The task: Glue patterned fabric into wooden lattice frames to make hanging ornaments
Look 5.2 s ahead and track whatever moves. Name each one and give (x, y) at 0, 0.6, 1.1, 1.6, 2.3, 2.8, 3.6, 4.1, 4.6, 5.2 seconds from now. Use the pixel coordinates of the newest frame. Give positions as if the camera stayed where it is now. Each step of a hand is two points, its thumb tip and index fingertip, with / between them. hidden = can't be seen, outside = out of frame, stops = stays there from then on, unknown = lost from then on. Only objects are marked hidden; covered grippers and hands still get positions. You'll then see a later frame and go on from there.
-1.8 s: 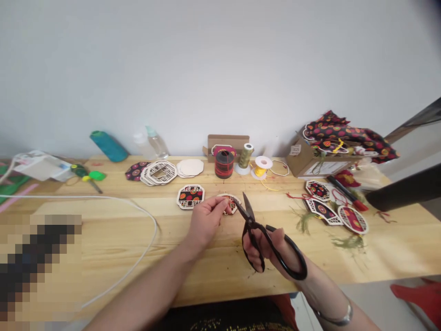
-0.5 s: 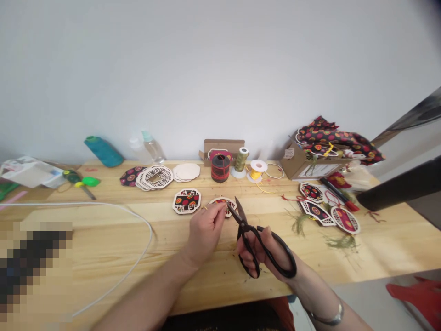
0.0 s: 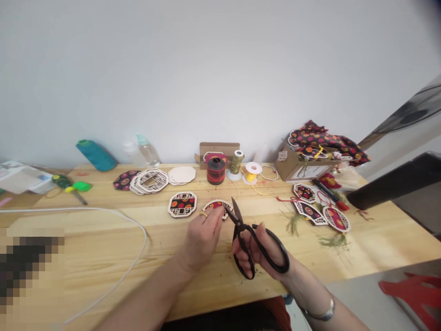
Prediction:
black scissors: (248, 235) (259, 219) (264, 221) stops
vase-shaped wooden blank: (324, 199) (324, 199) (324, 199) (324, 199) (324, 199) (328, 195) (279, 181) (182, 219) (150, 250) (150, 250)
thin golden thread: (223, 208) (231, 215) (232, 214) (230, 213) (231, 214) (232, 216) (235, 223) (251, 266) (253, 271) (251, 266)
long black and red tool: (330, 194) (330, 194) (330, 194) (329, 189) (334, 196) (341, 207) stops
left hand: (221, 214)/(225, 208) (226, 219)/(232, 216) (227, 219)/(234, 216) (226, 219)/(234, 215) (227, 219)/(233, 216) (228, 220)/(233, 216) (233, 226)/(240, 224) (248, 268)/(248, 279) (250, 271)/(253, 282) (248, 267)/(250, 278)
right hand: (260, 225)/(235, 253) (251, 215)/(254, 234) (268, 226)/(268, 230) (335, 197)/(338, 203) (331, 200)/(322, 195) (334, 201)/(326, 192) (290, 186)/(293, 191) (190, 215)/(194, 217) (266, 180)/(265, 183) (276, 185)/(273, 187)

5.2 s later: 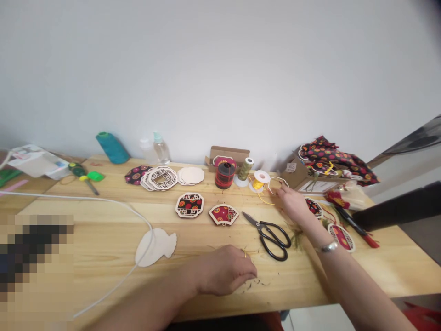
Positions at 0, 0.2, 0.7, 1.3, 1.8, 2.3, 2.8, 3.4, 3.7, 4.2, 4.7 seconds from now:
black scissors: (267, 234) (267, 234) (267, 234) (267, 234) (266, 232) (272, 223) stops
thin octagonal wooden frame: (278, 186) (278, 195) (185, 176) (190, 175) stops
thin golden thread: (255, 276) (255, 276) (256, 282) (252, 251) (238, 220) (237, 219) (241, 222) (251, 217) (252, 208) (239, 232) (234, 240)
left hand: (252, 276)/(253, 287) (252, 276)/(250, 289) (252, 280)/(251, 291) (249, 250)/(255, 257) (237, 220)/(238, 226) (238, 219)/(237, 223) (242, 224)/(242, 231) (241, 226)/(245, 227) (239, 222)/(241, 222) (245, 225)/(245, 236) (240, 218)/(240, 223)
right hand: (283, 196)/(279, 197) (282, 208)/(276, 210) (192, 185)/(189, 192) (231, 187)/(227, 190) (280, 245)/(272, 231) (271, 226)/(266, 222) (242, 223)/(243, 220) (264, 206)/(266, 207) (270, 194)/(272, 197) (246, 233)/(239, 237) (241, 258)/(236, 268)

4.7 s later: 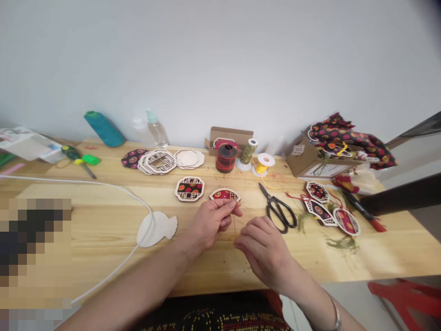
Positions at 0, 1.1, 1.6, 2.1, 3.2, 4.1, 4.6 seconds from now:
black scissors: (276, 206) (276, 206) (276, 206) (276, 206) (275, 207) (273, 246) (263, 240)
thin golden thread: (235, 223) (232, 232) (231, 234) (230, 234) (238, 205) (238, 203) (239, 210)
left hand: (242, 202)/(241, 207) (240, 202)/(241, 206) (241, 202)/(241, 207) (241, 202)/(240, 207) (241, 204)/(241, 208) (239, 201)/(240, 207) (240, 209)/(240, 224)
right hand: (242, 241)/(237, 250) (231, 268)/(230, 273) (229, 274)/(232, 280) (226, 278)/(230, 282) (284, 217)/(279, 207) (260, 261)/(262, 252) (251, 251)/(261, 249)

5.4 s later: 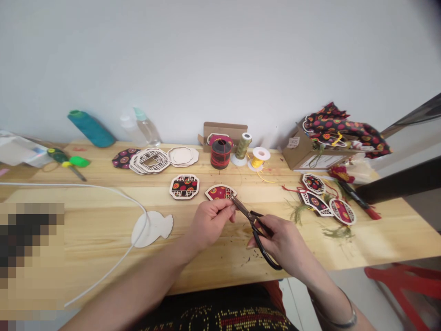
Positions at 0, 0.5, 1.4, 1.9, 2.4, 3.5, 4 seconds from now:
black scissors: (258, 232) (259, 237) (269, 204) (280, 204) stops
thin golden thread: (234, 207) (230, 202) (234, 200) (231, 193) (228, 202) (230, 198) (230, 197)
left hand: (235, 206)/(234, 222) (236, 201)/(239, 203) (235, 198)/(234, 205) (234, 195)/(234, 201) (234, 194)/(235, 200) (233, 196)/(231, 205) (232, 195)/(230, 206)
right hand: (254, 237)/(254, 239) (250, 247)/(253, 252) (271, 208)/(276, 209) (236, 186)/(234, 190) (228, 207)/(226, 201) (227, 200)/(232, 198) (230, 198)/(234, 198)

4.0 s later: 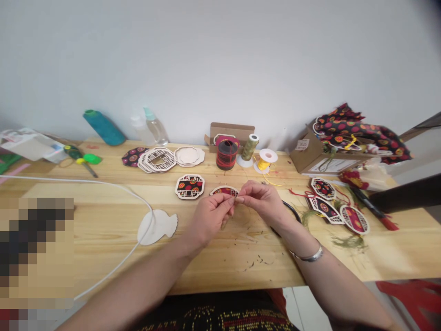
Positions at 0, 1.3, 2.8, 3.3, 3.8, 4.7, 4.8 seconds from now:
black scissors: (287, 208) (287, 208) (287, 208) (287, 208) (287, 208) (275, 208) (274, 206)
left hand: (237, 197)/(235, 208) (240, 202)/(238, 211) (244, 203)/(244, 208) (243, 201)/(243, 206) (244, 202)/(243, 208) (240, 201)/(242, 201) (240, 201)/(242, 200)
right hand: (235, 200)/(239, 200) (235, 204)/(233, 197) (237, 196)/(241, 203) (241, 194)/(238, 197) (238, 199)/(242, 201) (278, 208)/(278, 211) (279, 212)/(279, 213)

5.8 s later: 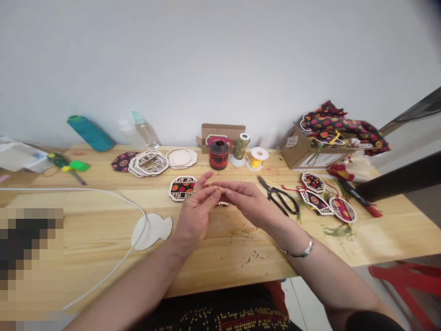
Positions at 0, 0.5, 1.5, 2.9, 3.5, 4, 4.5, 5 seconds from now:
thin golden thread: (220, 189) (221, 190) (229, 178) (235, 203) (235, 202) (234, 199) (230, 194) (223, 199)
left hand: (221, 191)/(223, 189) (221, 189)/(221, 190) (209, 183)/(207, 181) (239, 204)/(238, 206) (240, 202)/(234, 210) (237, 201)/(234, 205) (227, 187)/(233, 200) (212, 178)/(232, 205)
right hand: (222, 191)/(210, 185) (222, 195)/(222, 199) (248, 177)/(249, 181) (240, 200)/(236, 207) (239, 198)/(235, 203) (240, 193)/(229, 190) (239, 187)/(232, 190) (235, 198)/(218, 200)

